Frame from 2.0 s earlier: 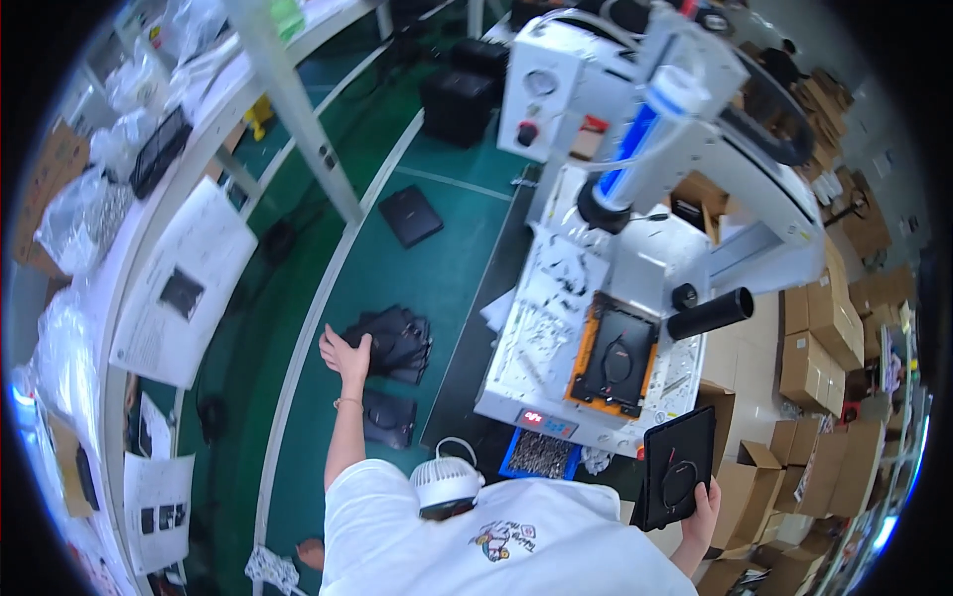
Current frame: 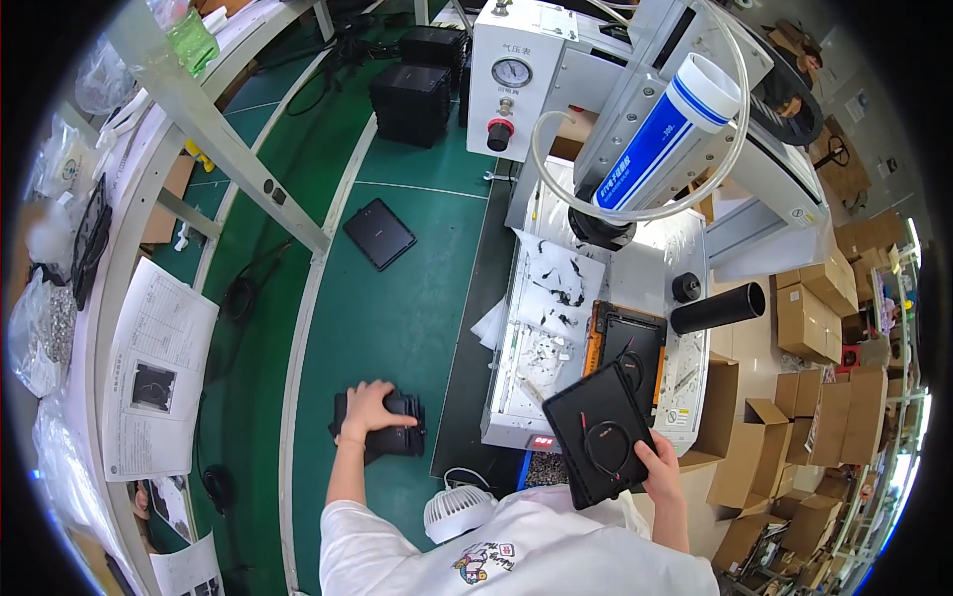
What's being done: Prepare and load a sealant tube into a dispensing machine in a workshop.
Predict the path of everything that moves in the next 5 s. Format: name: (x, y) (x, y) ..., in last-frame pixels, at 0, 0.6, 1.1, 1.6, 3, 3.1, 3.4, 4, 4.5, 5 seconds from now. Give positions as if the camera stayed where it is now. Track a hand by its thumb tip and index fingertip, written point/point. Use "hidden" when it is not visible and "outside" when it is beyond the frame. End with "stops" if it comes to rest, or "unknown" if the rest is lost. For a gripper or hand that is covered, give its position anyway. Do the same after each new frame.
black plastic panel with coiled wire: (600, 435) (464, 472) (386, 381) (395, 378) (383, 387) stops
stack of black plastic panels: (380, 420) (372, 465) stops
white and blue sealant tube: (660, 140) (660, 140) (660, 140) (660, 140) (653, 151) (635, 147) (661, 144) (721, 322) (672, 474) (742, 483)
left hand: (412, 425)/(389, 392) (441, 486)/(496, 451) (382, 414)/(389, 348) (396, 404)/(389, 346) (461, 479)/(448, 439) (468, 481)/(454, 441) (486, 489)/(474, 448) (533, 490)/(531, 461) (681, 511)/(689, 476) (637, 509)/(637, 483)
right hand: (635, 443)/(629, 426) (487, 461)/(480, 444) (538, 473)/(535, 452) (666, 207)/(712, 154) (676, 110)/(641, 56) (663, 95)/(644, 56) (720, 102)/(693, 69) (793, 344)/(772, 346) (674, 500)/(678, 476) (726, 484)/(744, 466)

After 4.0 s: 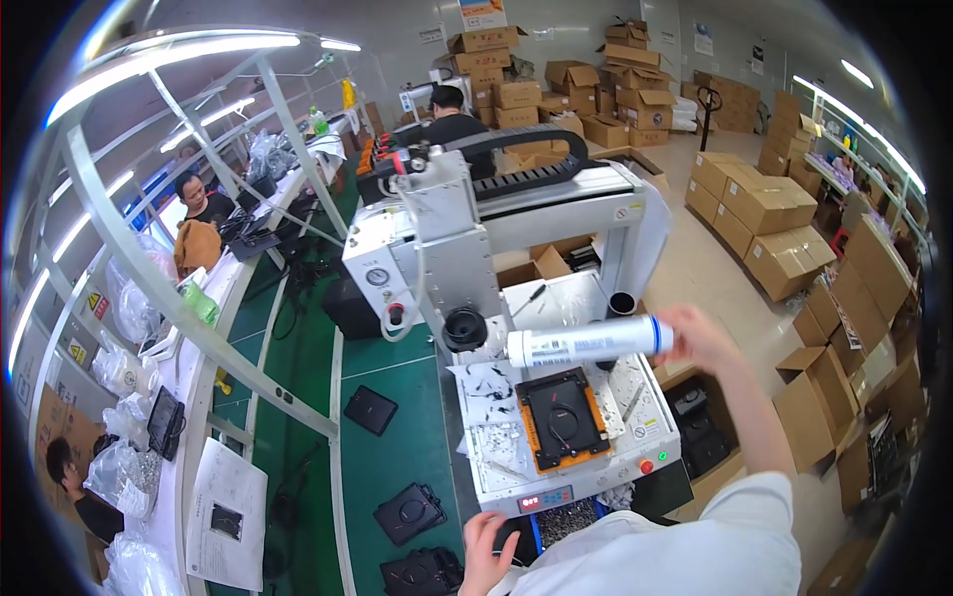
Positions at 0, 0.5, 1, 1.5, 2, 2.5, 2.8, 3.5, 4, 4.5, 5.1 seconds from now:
white and blue sealant tube: (588, 343) (663, 475) (741, 439) (707, 464) (703, 467) (718, 454) (719, 492) (628, 448) (623, 438) hidden hidden
open cardboard box of black panels: (703, 425) (703, 425) (703, 425) (703, 425) (703, 425) (703, 425) (703, 425) (703, 425) (711, 415) (709, 415) (708, 399)
left hand: (522, 535)/(504, 510) (690, 499)/(680, 467) (674, 524)/(663, 503) (640, 539)/(633, 532) (639, 535)/(634, 529) (643, 532)/(639, 528) (632, 537)/(629, 537) (607, 572)/(601, 570) (625, 570)/(616, 569) (679, 420)/(677, 416) (654, 393)/(638, 394)
right hand: (656, 310)/(649, 325) (689, 494)/(684, 474) (723, 451)/(735, 425) (695, 479)/(703, 463) (698, 469)/(703, 458) (727, 449)/(722, 440) (716, 480)/(705, 489) (631, 460)/(634, 454) (654, 503)/(650, 500) (690, 504)/(685, 506) (670, 380)/(666, 380)

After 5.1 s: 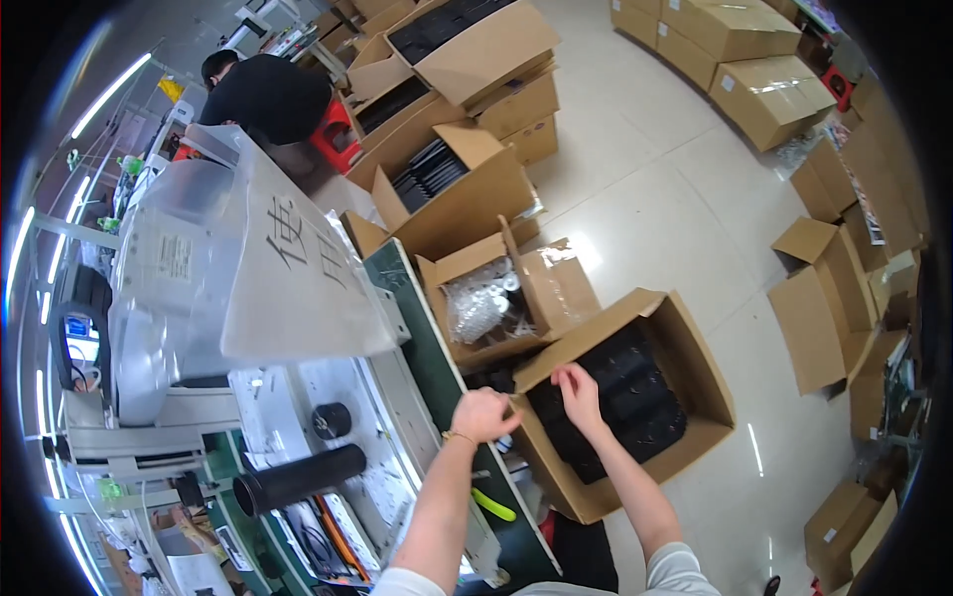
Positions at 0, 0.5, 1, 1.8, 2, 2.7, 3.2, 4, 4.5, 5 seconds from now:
white and blue sealant tube: hidden (503, 308) (509, 314) (623, 499) (618, 547) outside (494, 586) (493, 571) stops
utility knife with lime-green handle: (493, 505) (493, 505) (493, 505) (493, 505) (493, 505) (502, 498) (617, 536) (577, 575) (561, 570) (552, 567)
open cardboard box of black panels: (622, 405) (613, 388) (615, 392) (611, 402) (615, 417) stops
left hand: (515, 413)/(492, 412) (520, 427)/(507, 421) (518, 426)/(509, 420) (545, 395)/(542, 397) (622, 543)/(632, 513) outside (514, 586)/(492, 573) (516, 572)/(501, 553) (536, 564)/(523, 550) (536, 567)/(526, 552)
right hand: (554, 374)/(549, 372) (496, 316)/(511, 305) (505, 337)/(511, 317) (690, 511)/(684, 503) (679, 541)/(671, 534) (516, 499)/(520, 486) (618, 548)/(621, 536) (589, 569)/(581, 572) (566, 564)/(564, 574) (559, 558)/(565, 575)

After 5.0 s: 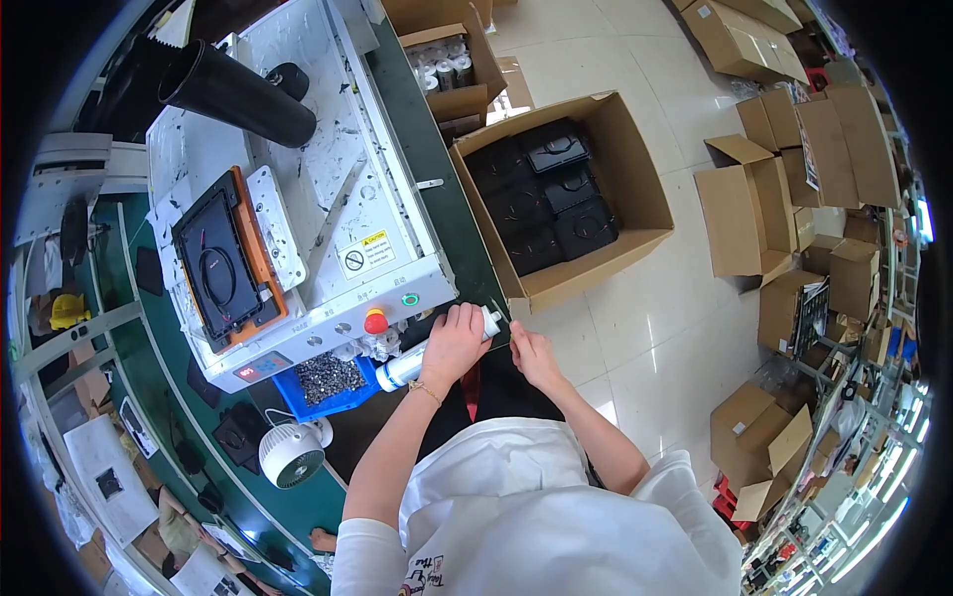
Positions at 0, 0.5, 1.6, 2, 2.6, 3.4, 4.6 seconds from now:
right hand: (515, 321)/(518, 354) (512, 322)/(515, 352) (492, 320)/(493, 344) (506, 322)/(511, 353) (520, 312)/(517, 342) (516, 318)/(517, 351) (512, 319)/(515, 343)

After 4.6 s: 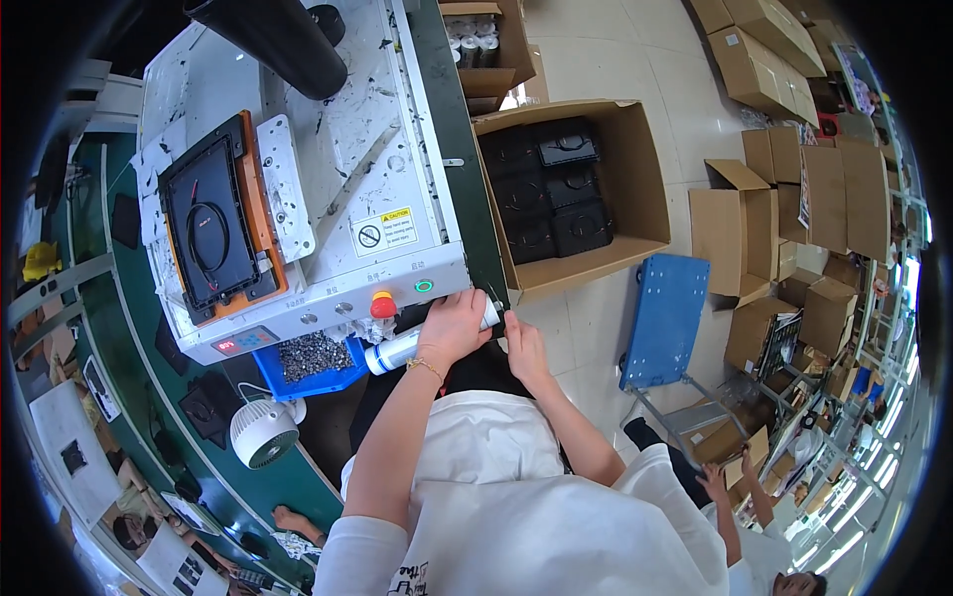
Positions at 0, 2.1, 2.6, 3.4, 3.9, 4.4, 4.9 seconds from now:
right hand: (509, 312)/(506, 335) (506, 317)/(510, 343) (506, 315)/(508, 341) (511, 321)/(516, 347) (506, 318)/(513, 342) (506, 325)/(514, 353) (504, 324)/(511, 351)

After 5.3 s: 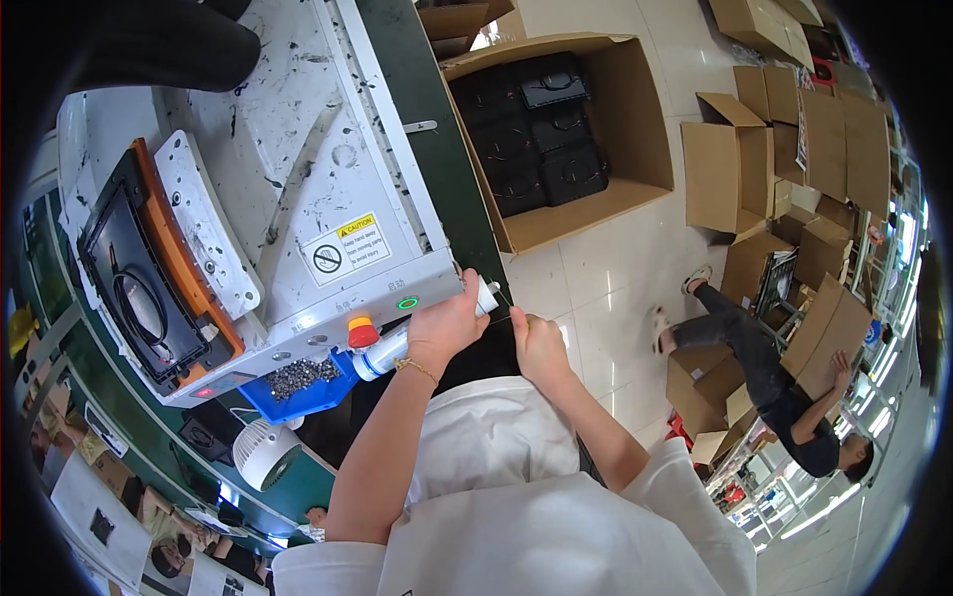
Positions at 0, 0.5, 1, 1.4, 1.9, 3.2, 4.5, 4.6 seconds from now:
utility knife with lime-green handle: (511, 308) (504, 294) (497, 289) (499, 287) (512, 308) (507, 293) (534, 310) (526, 308)
right hand: (507, 303)/(516, 326) (505, 297)/(516, 323) (497, 293)/(509, 318) (498, 292)/(509, 318) (507, 304)/(517, 328) (507, 295)/(513, 321) (540, 312)/(535, 331) (532, 311)/(528, 324)

